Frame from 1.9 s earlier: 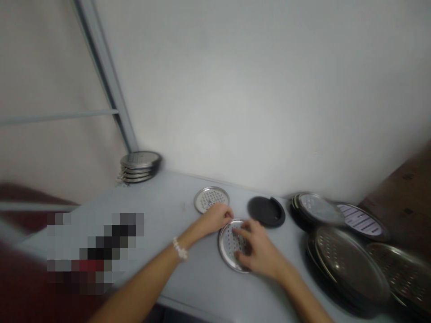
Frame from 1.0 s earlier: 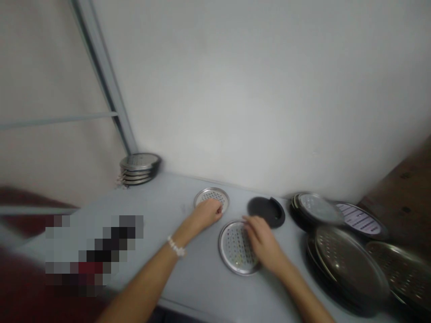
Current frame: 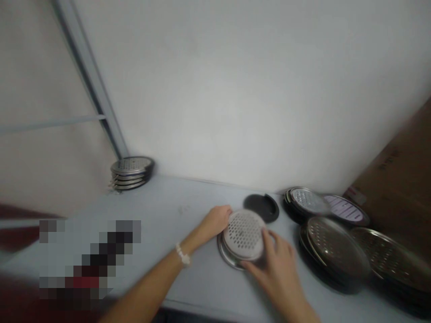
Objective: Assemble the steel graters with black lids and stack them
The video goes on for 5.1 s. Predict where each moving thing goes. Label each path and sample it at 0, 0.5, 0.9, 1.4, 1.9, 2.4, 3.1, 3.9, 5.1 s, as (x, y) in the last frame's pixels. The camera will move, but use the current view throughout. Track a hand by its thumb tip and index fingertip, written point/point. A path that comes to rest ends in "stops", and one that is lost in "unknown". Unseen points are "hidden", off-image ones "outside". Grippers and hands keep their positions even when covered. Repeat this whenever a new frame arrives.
perforated steel grater disc: (244, 234) (240, 242) (238, 243) (238, 243) (238, 243) (229, 226) (233, 220) (240, 215) hidden
steel plate with grey perforated insert: (236, 249) (236, 249) (236, 246) (237, 246) (237, 246) (228, 229) (233, 222) (239, 218) hidden
black round lid: (261, 208) (261, 208) (261, 208) (261, 208) (261, 208) (261, 208) (259, 212) (254, 220) (245, 204)
left hand: (231, 211)/(232, 219) (229, 219)/(230, 221) (230, 238)/(231, 225) (230, 235)/(232, 222) (229, 235)/(231, 222) (216, 208)/(214, 206) (227, 206)/(221, 212) (230, 207)/(228, 200) (237, 199)/(233, 205)
right hand: (245, 259)/(261, 228) (242, 268)/(256, 238) (246, 269)/(253, 238) (244, 269)/(249, 243) (243, 267)/(247, 243) (239, 226)/(240, 218) (269, 214)/(267, 204) (259, 206)/(256, 202) (263, 203)/(259, 204)

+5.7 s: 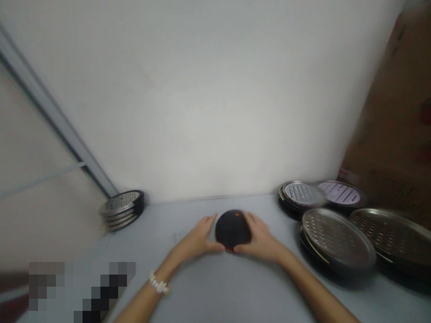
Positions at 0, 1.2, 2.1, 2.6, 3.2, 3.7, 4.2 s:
small metal clip: hidden hidden (235, 228) (241, 222) (235, 212) (242, 216) (249, 211)
left hand: (225, 250)/(220, 216) (177, 239)/(183, 233) (233, 229)/(230, 227) (182, 232)/(184, 234) (182, 235)/(186, 234) (198, 227)/(201, 228) (186, 220)/(186, 220)
right hand: (236, 249)/(241, 211) (240, 257)/(239, 216) (237, 231)/(237, 245) (242, 221)/(246, 238) (235, 214)/(237, 229) (240, 217)/(241, 232) (248, 210)/(241, 222)

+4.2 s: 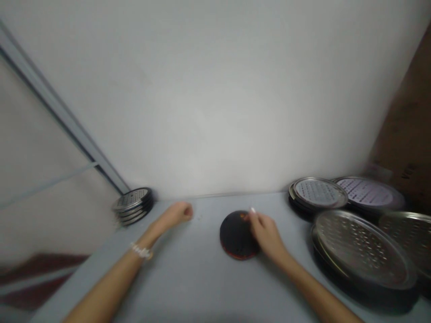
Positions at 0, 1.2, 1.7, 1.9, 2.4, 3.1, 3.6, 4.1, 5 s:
small metal clip: (253, 211) (254, 212) (236, 224) (233, 229) (233, 231) (236, 224) (240, 225) stops
left hand: (190, 218)/(190, 217) (198, 219)/(198, 220) (234, 231)/(235, 230) (231, 231)/(232, 230) (232, 232)/(233, 231) (237, 225)/(239, 226) (239, 226)/(242, 230) (239, 234)/(242, 235) (238, 232)/(240, 235)
right hand: (250, 210)/(244, 222) (255, 212)/(250, 208) (239, 225)/(236, 226) (234, 231)/(235, 233) (233, 234)/(234, 236) (236, 228)/(233, 232) (241, 225)/(238, 229) (242, 228)/(240, 232) (240, 227)/(239, 233)

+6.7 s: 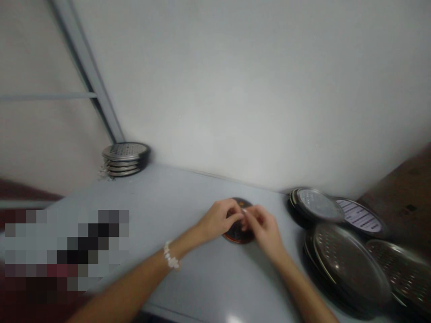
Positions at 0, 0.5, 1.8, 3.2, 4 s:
small metal clip: (244, 211) (242, 211) (241, 209) (238, 232) (239, 233)
left hand: (242, 214)/(241, 219) (240, 213)/(240, 217) (242, 210)/(243, 215) (234, 234)/(236, 234) (235, 235)/(234, 231)
right hand: (245, 211)/(242, 216) (244, 212)/(240, 216) (246, 211)/(241, 214) (244, 238)/(238, 240) (246, 241)/(238, 244)

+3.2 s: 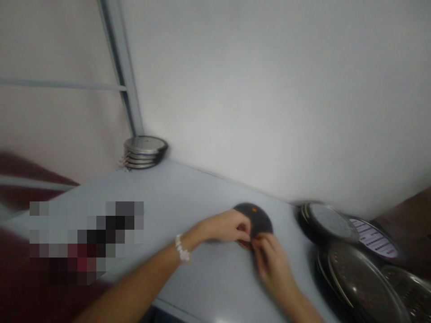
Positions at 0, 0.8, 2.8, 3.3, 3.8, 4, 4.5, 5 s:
black round lid: (252, 224) (252, 224) hidden (164, 165) hidden hidden hidden hidden
grey perforated insert disc: (332, 222) (332, 222) (332, 222) (332, 222) (332, 222) (332, 222) (332, 217) (299, 199)
right hand: (257, 245)/(251, 246) (257, 249)/(249, 250) (259, 229)/(253, 226) (259, 229)/(253, 223) (317, 214)/(300, 213) (321, 222)/(301, 215) (311, 220)/(301, 216) (287, 213)/(280, 216)

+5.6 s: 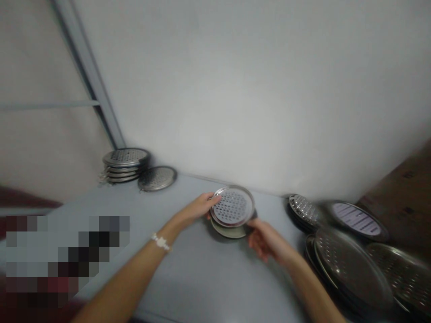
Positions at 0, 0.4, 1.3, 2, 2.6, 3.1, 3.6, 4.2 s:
grey perforated insert disc: (231, 206) (231, 211) (206, 211) (205, 216) (205, 216) (205, 217) (206, 211) (235, 241)
perforated steel grater disc: (231, 209) (231, 214) (204, 214) (203, 218) stops
cream round metal plate: (229, 229) (238, 235) (245, 225) (241, 236) (240, 245) stops
black round lid: (248, 224) (255, 214) (251, 207) stops
left hand: (225, 198)/(225, 202) (223, 203)/(222, 206) (207, 198)/(206, 194) (206, 198)/(204, 199) (205, 198)/(206, 199) (216, 210)/(214, 201) (212, 194)/(213, 192) (236, 221)/(238, 217)
right hand: (248, 221)/(249, 242) (259, 216)/(260, 231) (262, 216)/(262, 209) (264, 228)/(263, 230) (256, 224)/(257, 229) (255, 223)/(257, 227) (252, 222)/(256, 228) (253, 215)/(253, 224)

